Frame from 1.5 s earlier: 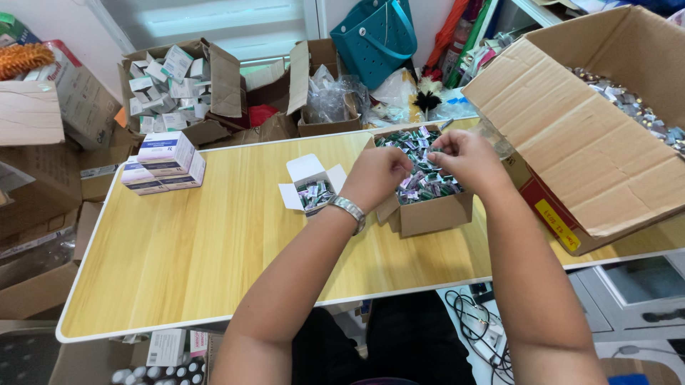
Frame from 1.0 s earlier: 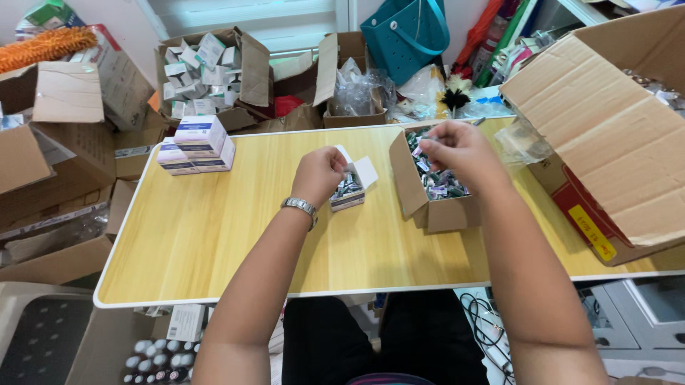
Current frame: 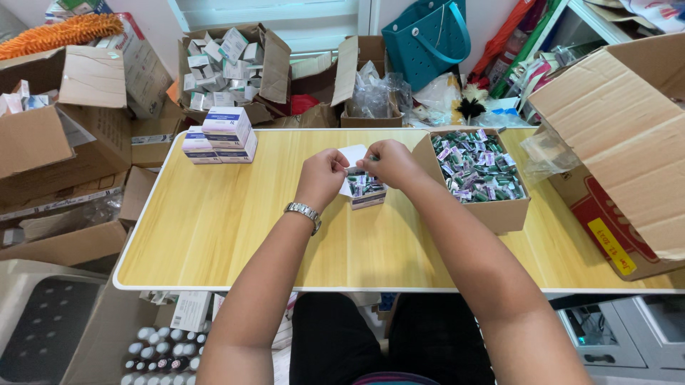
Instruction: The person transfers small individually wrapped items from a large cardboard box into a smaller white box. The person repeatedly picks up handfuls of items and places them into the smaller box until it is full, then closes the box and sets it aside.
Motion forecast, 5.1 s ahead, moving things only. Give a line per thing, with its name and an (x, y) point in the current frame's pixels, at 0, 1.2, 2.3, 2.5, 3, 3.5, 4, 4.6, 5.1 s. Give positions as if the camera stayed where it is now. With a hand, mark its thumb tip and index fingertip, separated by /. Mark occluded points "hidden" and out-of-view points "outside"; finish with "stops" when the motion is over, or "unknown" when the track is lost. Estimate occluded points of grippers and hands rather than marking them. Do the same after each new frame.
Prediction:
handful of small wrapped packets: hidden hidden (383, 152) (371, 168) (372, 169) hidden hidden hidden hidden
handful of small wrapped packets: hidden hidden hidden hidden hidden hidden hidden (505, 140) (393, 151)
left hand: (343, 171)/(345, 166) (398, 162)/(401, 159) (367, 180)/(365, 171) (355, 180)/(357, 167) (353, 171)/(355, 165) (367, 168)/(368, 162) (451, 150)/(456, 141) (463, 127)/(466, 124) (382, 150)/(376, 146)
right hand: (358, 164)/(367, 169) (447, 180)/(445, 159) (384, 158)/(384, 151) (376, 170)/(373, 162) (374, 172)/(368, 163) (402, 157)/(404, 146) (471, 170)/(469, 158) (487, 136)/(487, 130) (387, 142)/(388, 138)

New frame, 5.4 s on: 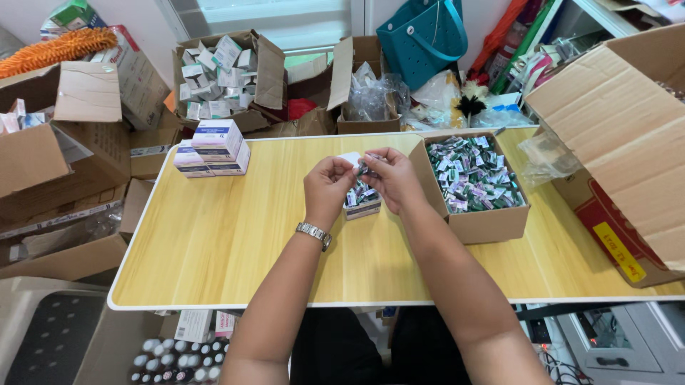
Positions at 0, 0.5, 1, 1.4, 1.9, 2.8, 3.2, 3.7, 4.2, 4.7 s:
handful of small wrapped packets: (369, 166) (384, 169) (379, 169) (374, 169) (368, 175) hidden hidden hidden hidden hidden
handful of small wrapped packets: hidden hidden hidden hidden hidden hidden hidden hidden (499, 138) (453, 141)
left hand: (355, 170)/(352, 169) (357, 177)/(355, 176) (359, 179)/(356, 173) (354, 178)/(353, 175) (353, 176)/(352, 175) (351, 176)/(350, 174) (350, 177)/(340, 166) (365, 217)/(340, 153) (367, 219)/(353, 165) (367, 218)/(355, 170)
right hand: (369, 156)/(369, 153) (383, 161)/(384, 157) (373, 165)/(374, 160) (372, 164)/(371, 163) (372, 165)/(366, 171) (367, 175)/(366, 166) (427, 177)/(426, 151) (465, 159)/(465, 151) (503, 118)/(495, 119) (450, 127)/(437, 121)

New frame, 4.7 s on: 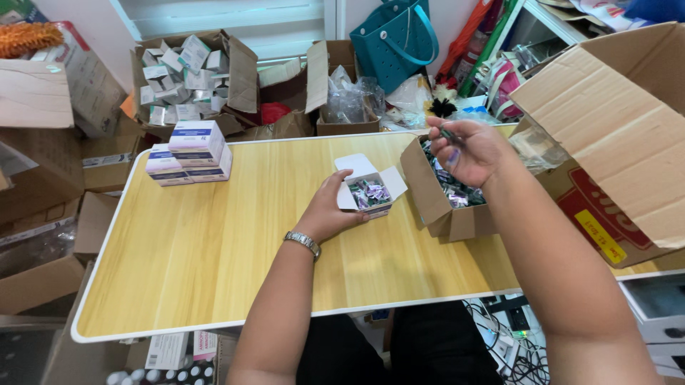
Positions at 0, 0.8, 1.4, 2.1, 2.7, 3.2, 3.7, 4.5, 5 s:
handful of small wrapped packets: (449, 139) (367, 174) (370, 168) hidden hidden hidden hidden hidden hidden
left hand: (367, 220)/(351, 172) (365, 220)/(348, 166) (366, 221)/(349, 169) (367, 221)/(351, 172) (366, 221)/(352, 170) (366, 216)/(345, 164) (363, 220)/(341, 160) (362, 220)/(345, 165) (353, 218)/(336, 160)
right hand: (446, 125)/(432, 120) (367, 175)/(365, 176) (364, 161)/(367, 161) (374, 161)/(367, 158) (366, 168)/(357, 165) (367, 252)/(357, 235) (362, 260)/(364, 260) (455, 181)/(441, 162) (470, 140)/(470, 137)

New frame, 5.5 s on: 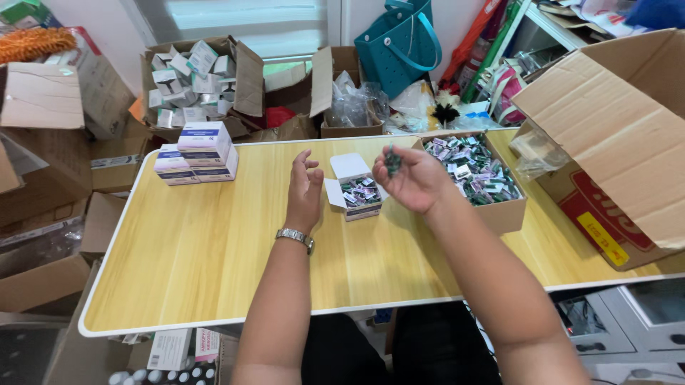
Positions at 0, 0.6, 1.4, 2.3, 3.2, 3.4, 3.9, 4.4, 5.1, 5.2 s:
handful of small wrapped packets: (393, 163) (375, 176) (365, 178) (370, 182) hidden hidden hidden hidden hidden hidden
left hand: (321, 170)/(308, 149) (343, 178)/(337, 165) (358, 183)/(361, 173) (352, 187)/(348, 178) (349, 180)/(347, 172) (348, 179)/(346, 174) (356, 231)/(344, 233) (360, 226)/(329, 213) (320, 189)/(316, 187) (334, 180)/(329, 176)
right hand: (395, 145)/(388, 150) (360, 178)/(364, 170) (366, 169)/(360, 165) (371, 174)/(365, 159) (371, 169)/(358, 155) (373, 166)/(362, 149) (376, 165)/(365, 154) (387, 155)/(382, 151) stops

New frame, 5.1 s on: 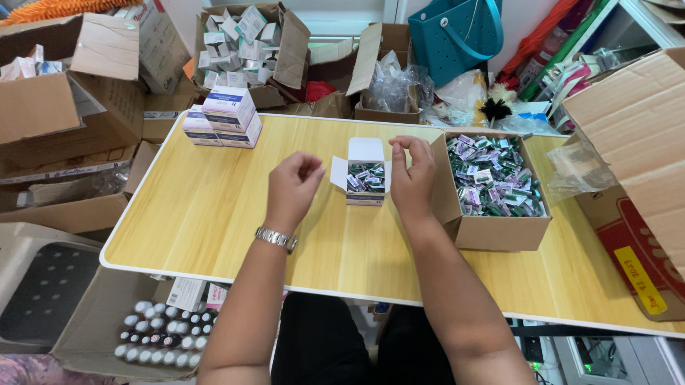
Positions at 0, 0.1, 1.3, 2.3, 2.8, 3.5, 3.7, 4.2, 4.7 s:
small white and purple box: (366, 180) (366, 180) (366, 181) (354, 179) (355, 184) (346, 181) (342, 179) (345, 182) (308, 190)
left hand: (325, 172)/(322, 170) (339, 165)/(335, 161) (364, 209)/(343, 170) (354, 209)/(344, 168) (354, 208)/(341, 172) (350, 205)/(331, 158) (350, 205)/(337, 156) (352, 206)/(356, 163) (335, 221)/(313, 179)
right hand: (396, 146)/(393, 144) (395, 147)/(391, 145) (410, 151)/(385, 147) (369, 172)/(368, 149) (366, 172)/(369, 152) (348, 186)/(347, 176) (346, 187)/(345, 181) (365, 182)/(358, 176) (347, 182)/(339, 173)

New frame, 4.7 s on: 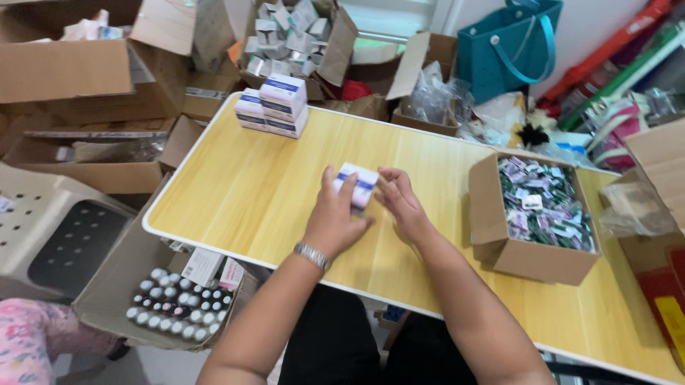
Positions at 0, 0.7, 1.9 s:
small white and purple box: (356, 186) (208, 74) (283, 87)
left hand: (373, 220)/(356, 176) (235, 86)/(205, 67) (464, 169)/(469, 160)
right hand: (390, 183)/(381, 173) (350, 234)/(345, 214) (459, 241)/(458, 233)

